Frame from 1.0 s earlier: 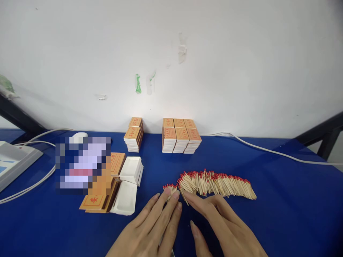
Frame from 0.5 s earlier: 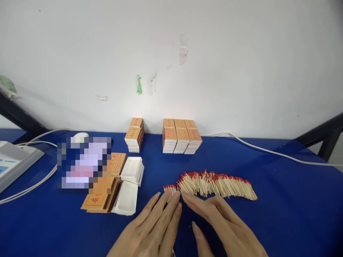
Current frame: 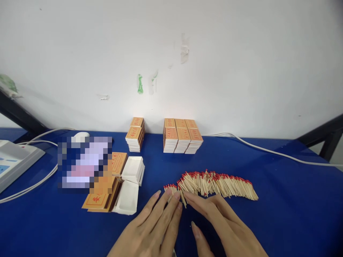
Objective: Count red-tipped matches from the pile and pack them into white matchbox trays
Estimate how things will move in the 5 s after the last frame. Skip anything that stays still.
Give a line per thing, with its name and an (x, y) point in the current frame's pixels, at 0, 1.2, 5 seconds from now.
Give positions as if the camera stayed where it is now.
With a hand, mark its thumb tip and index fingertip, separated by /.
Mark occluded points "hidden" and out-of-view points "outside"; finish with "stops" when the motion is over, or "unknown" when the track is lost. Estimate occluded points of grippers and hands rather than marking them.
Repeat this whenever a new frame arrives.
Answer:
left hand: (173, 236)/(183, 206) (174, 233)/(181, 205) (152, 225)/(181, 200)

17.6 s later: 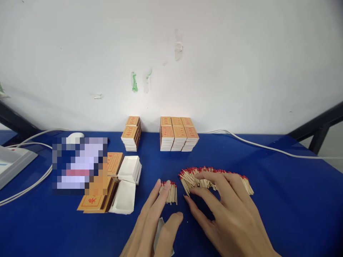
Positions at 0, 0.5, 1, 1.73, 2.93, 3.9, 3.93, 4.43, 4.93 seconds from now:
left hand: (173, 239)/(187, 217) (164, 213)/(173, 182) (164, 215)/(178, 188) (169, 208)/(163, 177) unknown
right hand: (195, 189)/(192, 192) (198, 191)/(190, 196) (202, 194)/(193, 195) (188, 191)/(183, 200) (186, 187)/(183, 192) (186, 192)/(183, 201) (186, 192)/(184, 201) (190, 185)/(188, 191) (192, 184)/(186, 186)

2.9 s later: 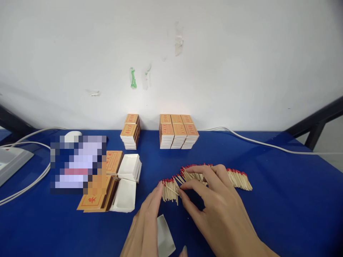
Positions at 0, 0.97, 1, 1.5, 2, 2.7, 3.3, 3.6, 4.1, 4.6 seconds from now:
red-tipped match: hidden hidden hidden hidden (181, 181) (182, 185) (182, 189) (181, 190) hidden hidden
right hand: (186, 184)/(183, 189) (186, 189)/(184, 198) (186, 189)/(184, 198) (190, 182)/(188, 188) (192, 181)/(186, 183) (192, 184)/(189, 191) (191, 190)/(189, 191) (189, 192)/(186, 192) (182, 199)/(184, 192) (185, 192)/(186, 192)

